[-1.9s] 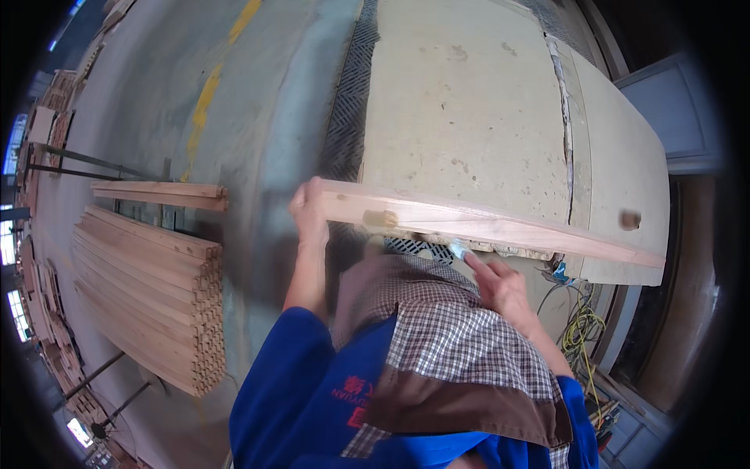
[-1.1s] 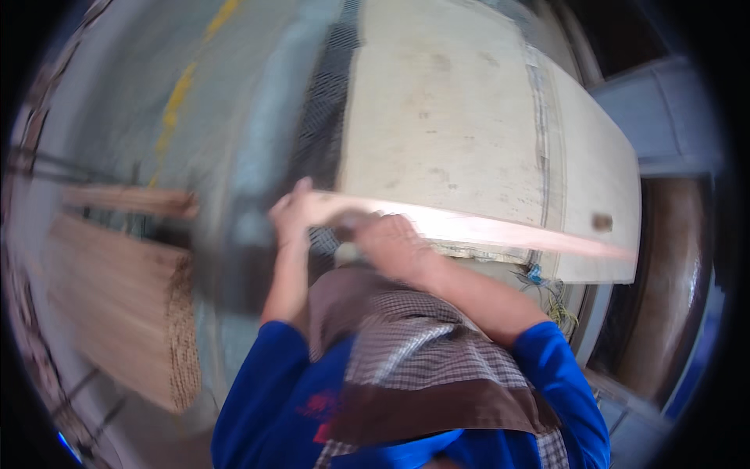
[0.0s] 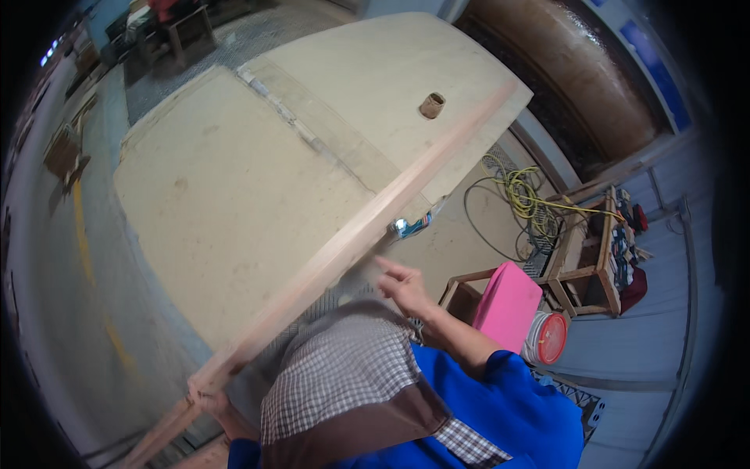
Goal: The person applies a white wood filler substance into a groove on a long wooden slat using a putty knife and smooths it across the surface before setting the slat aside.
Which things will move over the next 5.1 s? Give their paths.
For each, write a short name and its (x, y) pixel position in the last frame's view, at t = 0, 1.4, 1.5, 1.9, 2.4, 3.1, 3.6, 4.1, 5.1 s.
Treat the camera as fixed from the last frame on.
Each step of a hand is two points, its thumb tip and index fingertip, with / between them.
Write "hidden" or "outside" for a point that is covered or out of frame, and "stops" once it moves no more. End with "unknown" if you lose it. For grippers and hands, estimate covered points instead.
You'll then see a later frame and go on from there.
long wooden slat: (366, 227) (360, 248) (360, 249) (360, 250) (357, 254) (315, 275) (364, 218) (379, 197) (348, 245)
putty knife: (377, 267) (407, 217) (400, 223) (410, 211) (421, 202) (389, 233) (417, 245) (430, 165) (456, 222)
left hand: (191, 383)/(196, 375) (191, 388)/(201, 389) (192, 387)/(202, 388) (191, 388)/(203, 391) (198, 390)/(210, 386) (191, 367)/(197, 368) (176, 350)/(190, 349) (201, 311)/(208, 316) (189, 376)/(193, 368)
right hand: (378, 280)/(375, 259) (421, 227)/(406, 213) (411, 230)/(399, 217) (422, 209)/(405, 212) (431, 202)/(414, 200) (395, 250)/(382, 232) (416, 265)/(416, 249) (416, 165)/(415, 174) (437, 214)/(436, 211)

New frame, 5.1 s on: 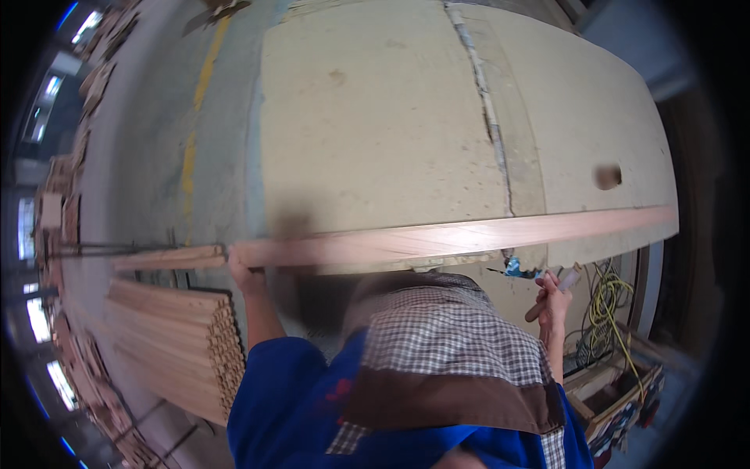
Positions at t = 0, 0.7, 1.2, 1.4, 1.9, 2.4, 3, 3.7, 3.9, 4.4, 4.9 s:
long wooden slat: (457, 237) (397, 246) (419, 240) (424, 240) (420, 242) (426, 240) (430, 240) (438, 239) (432, 240) (435, 241) (491, 234)
putty knife: (553, 294) (491, 279) (491, 293) (464, 287) (367, 247) (441, 255) (444, 258) (411, 248) (452, 255) (490, 285) (537, 277)
left hand: (234, 248)/(242, 244) (260, 245)/(237, 239) (332, 267)/(314, 236) (330, 266)/(313, 235) (332, 266)/(316, 237) (331, 266)/(313, 237) (330, 266)/(313, 236) (330, 263)/(313, 234) (329, 264)/(312, 235) (331, 266)/(315, 238) (464, 271)/(459, 237)
right hand: (546, 275)/(547, 270) (487, 288)/(481, 284) (485, 305)/(484, 287) (458, 300)/(453, 274) (384, 258)/(365, 238) (461, 279)/(440, 254) (465, 276)/(439, 252) (431, 264)/(411, 244) (472, 274)/(447, 249) (501, 298)/(486, 274) (537, 296)/(536, 273)

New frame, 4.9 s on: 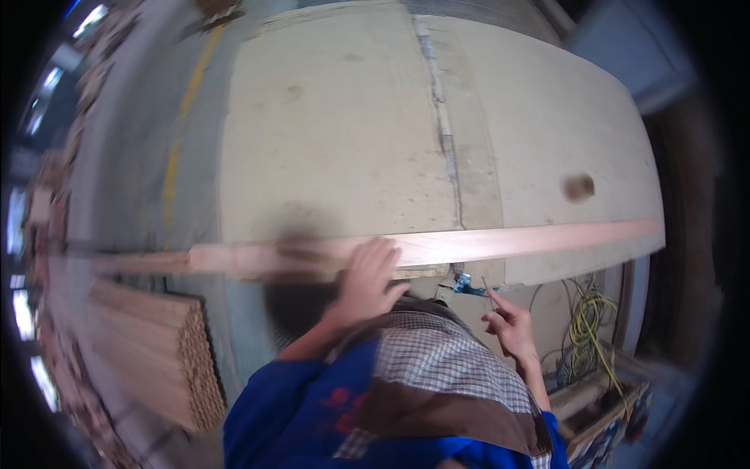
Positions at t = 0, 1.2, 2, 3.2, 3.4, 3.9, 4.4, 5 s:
long wooden slat: (428, 249) (353, 247) (405, 249) (582, 229) (582, 229) (582, 229) (599, 228) (631, 227)
putty knife: (490, 295) (309, 239) (479, 230) (577, 190) (571, 188) (594, 199) (615, 259) (635, 228)
left hand: (404, 287)/(396, 251) (473, 271)/(471, 250) (466, 270)/(459, 244) (563, 197)/(556, 173) (558, 199)/(554, 174) (558, 198)/(553, 170) (557, 221)/(552, 213) (598, 229)/(599, 215)
right hand: (489, 315)/(489, 291) (332, 242)/(308, 232) (479, 223)/(469, 227) (580, 195)/(581, 200) (573, 190)/(574, 194) (596, 199)/(588, 195) (619, 264)/(611, 247) (638, 239)/(636, 225)

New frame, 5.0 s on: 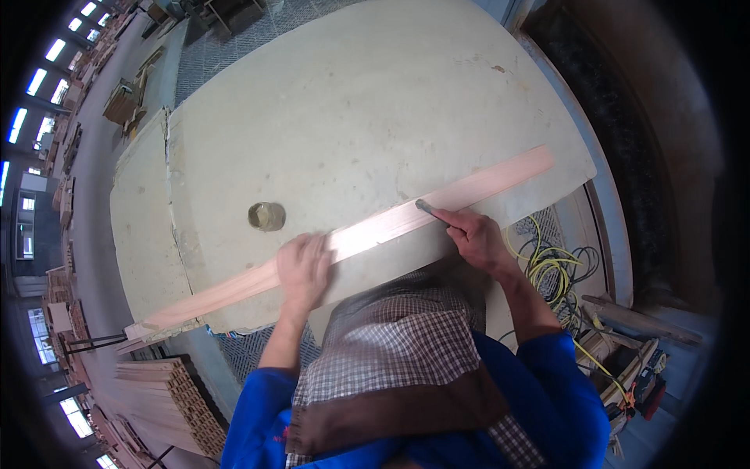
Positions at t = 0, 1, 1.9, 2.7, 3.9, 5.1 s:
long wooden slat: (349, 240) (303, 258) (319, 251) hidden (311, 267) (326, 268)
putty knife: (436, 212) (376, 254) (364, 261) (398, 244) (435, 222) (429, 279)
left hand: (327, 251)/(318, 234) (304, 279)/(267, 259) (295, 288)/(259, 266) unknown
right hand: (455, 226)/(435, 207) (404, 261)/(383, 252) (348, 290)/(350, 289) (406, 255)/(401, 244) (440, 230)/(441, 206) (434, 299)/(426, 273)

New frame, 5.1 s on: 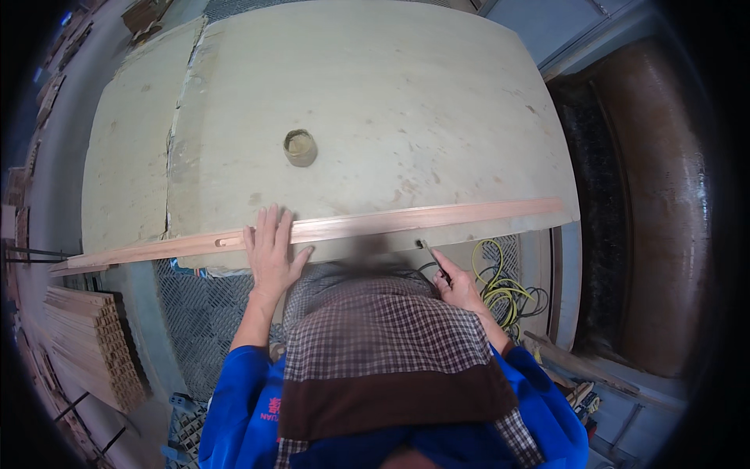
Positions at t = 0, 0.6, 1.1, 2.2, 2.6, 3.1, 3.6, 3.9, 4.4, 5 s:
long wooden slat: (322, 229) (326, 229) (326, 230) (253, 218) (238, 223) (201, 234) stops
putty knife: (435, 259) (419, 255) (425, 244) (429, 214) (385, 224) (281, 234) (171, 283) (136, 262) (118, 273) (114, 315)
left hand: (307, 250)/(288, 212) (308, 245)/(296, 214) (305, 245)/(294, 216) (331, 238)/(315, 207) (303, 238)/(290, 218) (188, 282)/(182, 279) (112, 291)/(102, 280) (105, 285)/(95, 266) (110, 279)/(109, 262) (104, 286)/(101, 263)
right hand: (435, 279)/(434, 253) (423, 279)/(417, 255) (445, 271)/(426, 243) (434, 226)/(421, 204) (386, 229)/(374, 206) (279, 236)/(269, 224) (168, 283)/(167, 272) (132, 261)/(134, 253) (116, 271)/(119, 260) (111, 318)/(116, 304)

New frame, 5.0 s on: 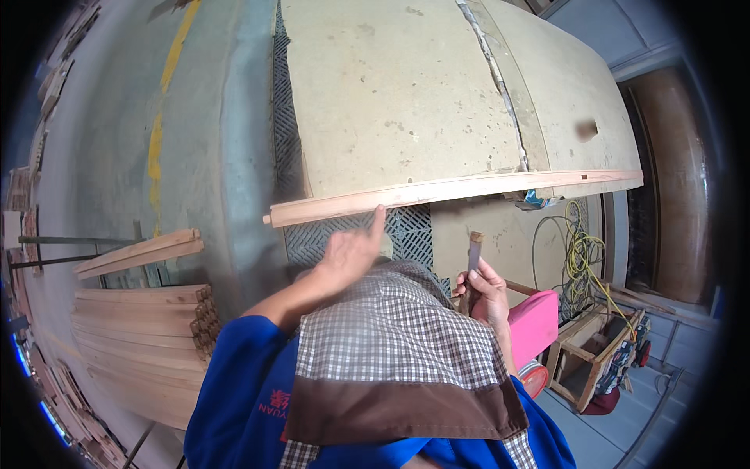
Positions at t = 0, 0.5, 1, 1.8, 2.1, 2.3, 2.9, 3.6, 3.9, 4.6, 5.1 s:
putty knife: (471, 267) (440, 219) (406, 219) (331, 228) (308, 234) (316, 229) (466, 209) (409, 214) (403, 217) (416, 208) (441, 207)
left hand: (368, 245)/(376, 206) (296, 227)/(288, 201) (299, 226)/(289, 200) (298, 225)/(293, 198) (290, 215)/(293, 198) (295, 216)/(293, 198) (293, 225)/(289, 200) stops
right hand: (470, 273)/(466, 252) (436, 235)/(441, 211) (416, 241)/(410, 218) (334, 263)/(336, 230) (330, 257)/(312, 231) (332, 242)/(322, 226) (477, 214)/(466, 208) (422, 238)/(407, 210) (417, 238)/(407, 215) (409, 219)/(396, 213) (465, 227)/(444, 207)

